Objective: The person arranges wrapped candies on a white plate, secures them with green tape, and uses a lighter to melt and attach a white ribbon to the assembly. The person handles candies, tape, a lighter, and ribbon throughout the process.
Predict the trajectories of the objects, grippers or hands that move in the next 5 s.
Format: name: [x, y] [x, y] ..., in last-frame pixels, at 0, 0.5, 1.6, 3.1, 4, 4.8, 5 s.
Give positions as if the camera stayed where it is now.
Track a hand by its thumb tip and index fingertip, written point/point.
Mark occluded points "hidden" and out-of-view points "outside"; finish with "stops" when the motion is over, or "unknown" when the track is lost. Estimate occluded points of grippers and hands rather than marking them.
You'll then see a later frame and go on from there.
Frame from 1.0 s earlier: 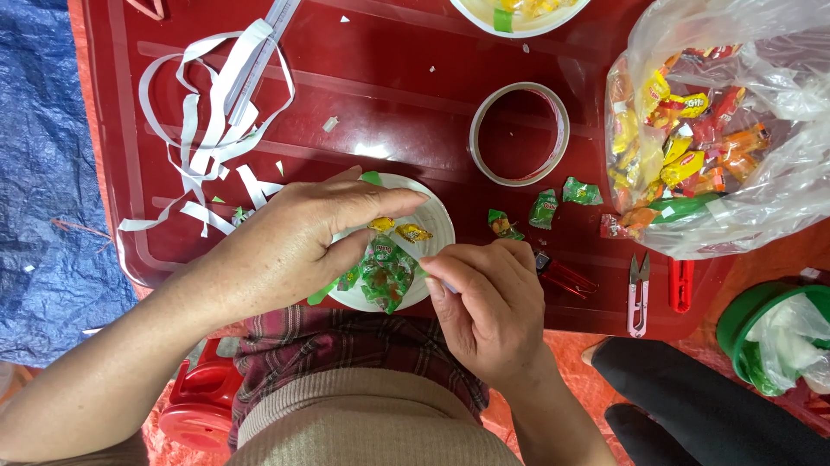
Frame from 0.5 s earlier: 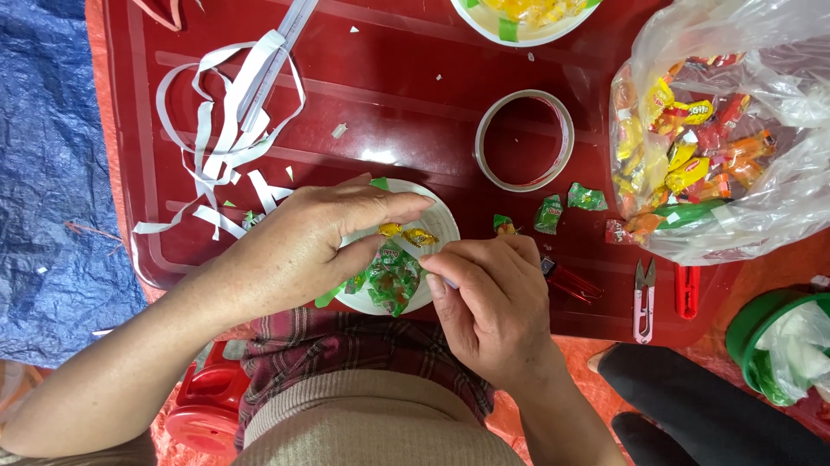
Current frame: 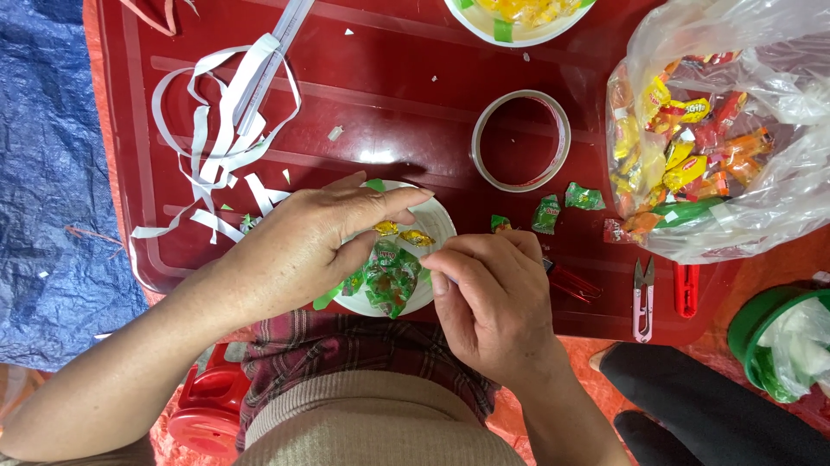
translucent white glue stick: [427, 263] [417, 252] [523, 237] [443, 228] [451, 231] [472, 262] [442, 278]
left hand: [363, 233]/[426, 190] [363, 234]/[427, 185] [388, 274]/[430, 217] [383, 275]/[397, 203] [397, 290]/[399, 202] [411, 239]/[448, 201] [411, 229]/[435, 220]
right hand: [439, 266]/[427, 263] [430, 262]/[424, 256] [541, 268]/[553, 262] [417, 275]/[431, 238] [437, 277]/[435, 235] [485, 296]/[467, 280] [454, 302]/[458, 287]

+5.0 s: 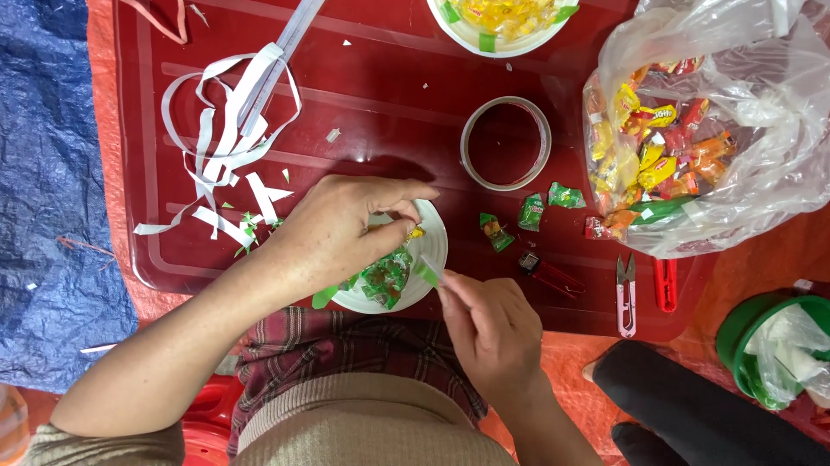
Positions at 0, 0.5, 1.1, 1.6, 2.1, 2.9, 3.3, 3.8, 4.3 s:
translucent white glue stick: [434, 268] [420, 257] [417, 251] [424, 253] [414, 259] [489, 259] [497, 259] [516, 258] [519, 263]
yellow wrapped candy: [412, 233] [414, 234] [412, 234] [414, 234] [411, 236] hidden hidden [402, 248] [396, 244]
left hand: [405, 221]/[427, 213] [404, 224]/[438, 223] [406, 228]/[432, 229] [409, 230]/[431, 227] [409, 229]/[430, 227] [403, 282]/[419, 249] [391, 259]/[415, 250] [388, 264]/[417, 245] [396, 279]/[427, 208]
right hand: [446, 291]/[449, 275] [429, 265]/[428, 269] [431, 257]/[424, 266] [433, 254]/[438, 263] [436, 255]/[421, 269] [484, 263]/[478, 249] [494, 262]/[490, 248] [515, 260]/[508, 248] [523, 269]/[514, 253]

